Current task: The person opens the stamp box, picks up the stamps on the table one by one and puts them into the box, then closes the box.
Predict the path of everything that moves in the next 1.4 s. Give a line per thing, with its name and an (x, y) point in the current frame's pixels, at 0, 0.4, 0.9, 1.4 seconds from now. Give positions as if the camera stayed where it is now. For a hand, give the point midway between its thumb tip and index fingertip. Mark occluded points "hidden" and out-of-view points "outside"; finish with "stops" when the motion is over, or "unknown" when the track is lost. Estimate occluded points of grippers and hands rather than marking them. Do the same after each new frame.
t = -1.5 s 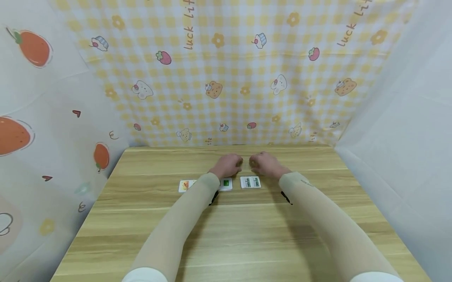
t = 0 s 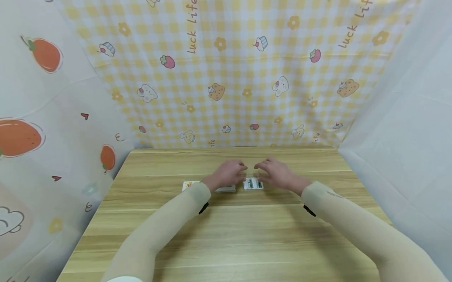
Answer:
left hand: (244, 175) (245, 182) (245, 186) (246, 187)

